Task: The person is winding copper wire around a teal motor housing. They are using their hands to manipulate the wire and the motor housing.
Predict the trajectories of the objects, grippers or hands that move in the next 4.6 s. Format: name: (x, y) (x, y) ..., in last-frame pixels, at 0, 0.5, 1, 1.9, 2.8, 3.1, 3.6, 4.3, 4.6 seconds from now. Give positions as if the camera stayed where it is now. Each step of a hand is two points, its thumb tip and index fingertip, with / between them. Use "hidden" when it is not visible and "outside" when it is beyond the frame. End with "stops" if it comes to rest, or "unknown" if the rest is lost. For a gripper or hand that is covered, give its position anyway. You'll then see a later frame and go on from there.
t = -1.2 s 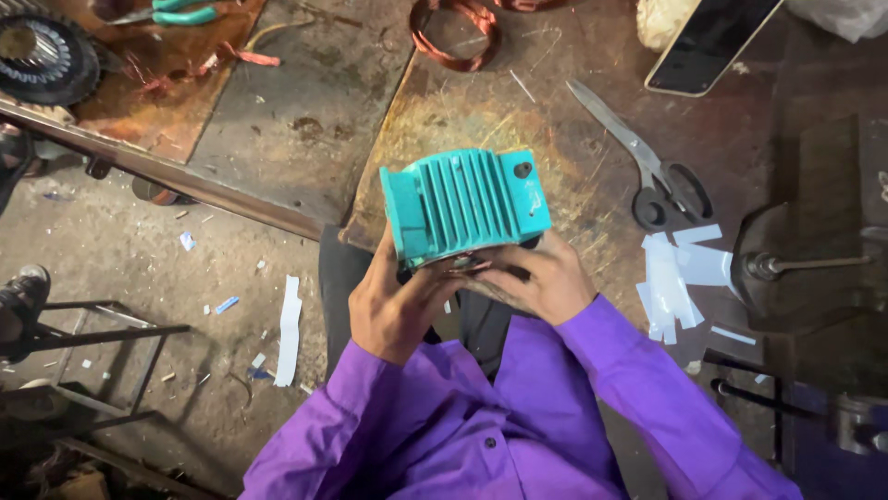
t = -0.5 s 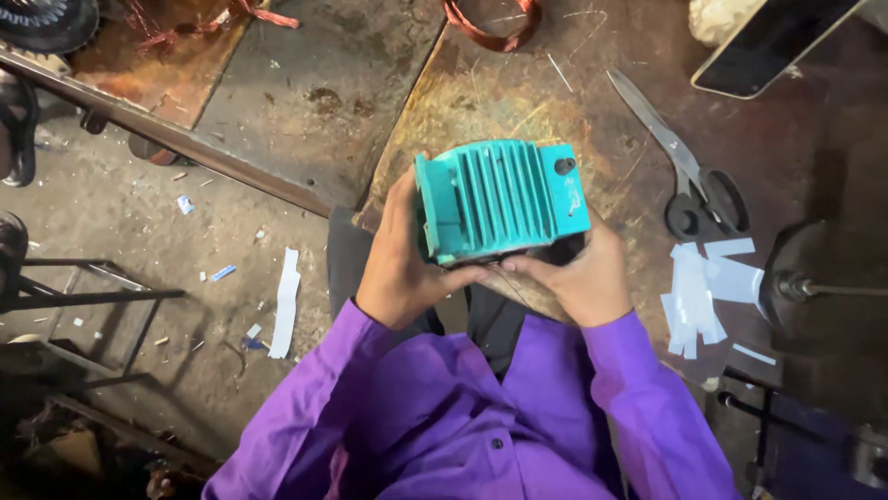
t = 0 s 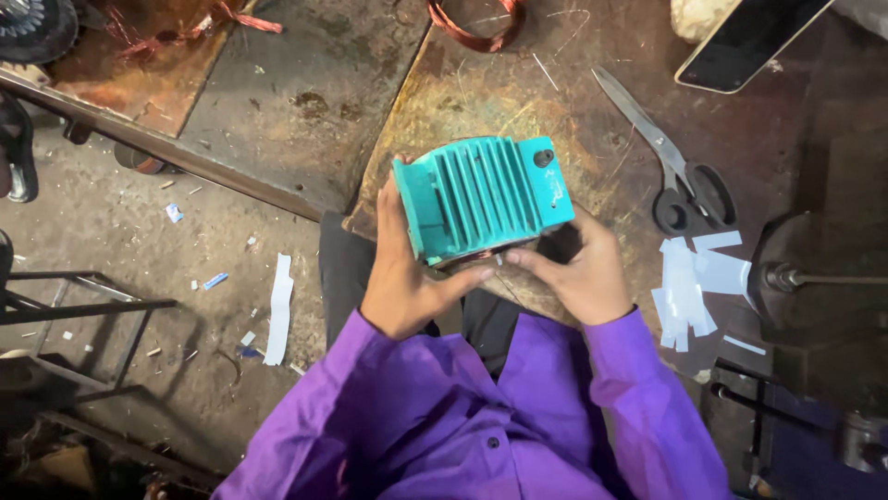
teal motor housing: (481, 199) (467, 187) (497, 220) (505, 211) (503, 209) (503, 202) (502, 200) (506, 192) (505, 188)
left hand: (484, 268)/(409, 165) (469, 252)/(402, 164) (502, 357)/(473, 285) (493, 295)/(480, 269) (488, 290)/(486, 259) (484, 280)/(482, 255) (475, 283)/(479, 256) (483, 266)/(482, 245) (493, 267)/(478, 245)
right hand: (503, 256)/(525, 208) (501, 231)/(539, 199) (509, 286)/(569, 229) (524, 280)/(526, 262) (515, 288)/(528, 259) (517, 278)/(528, 252) (509, 281)/(523, 253) (513, 267)/(527, 243) (516, 261)/(533, 242)

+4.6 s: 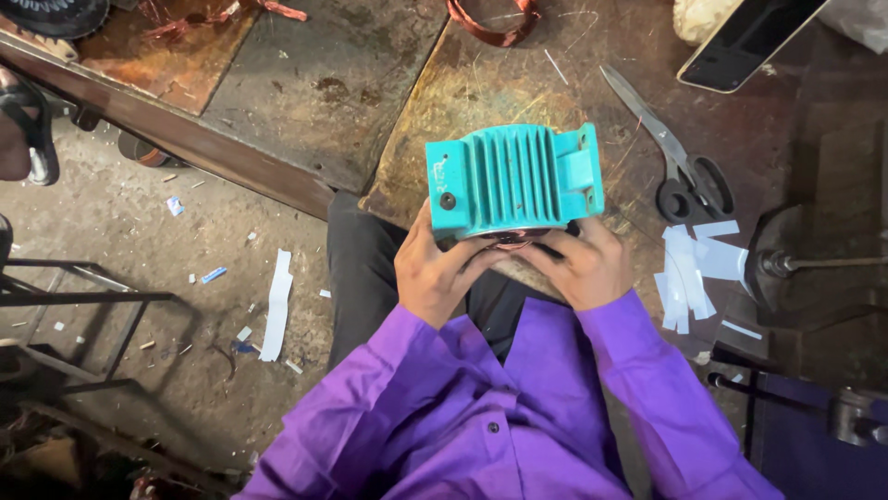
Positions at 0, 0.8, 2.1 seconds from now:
right hand: (521, 251)/(538, 234) (512, 259)/(525, 234) (540, 237)/(545, 227)

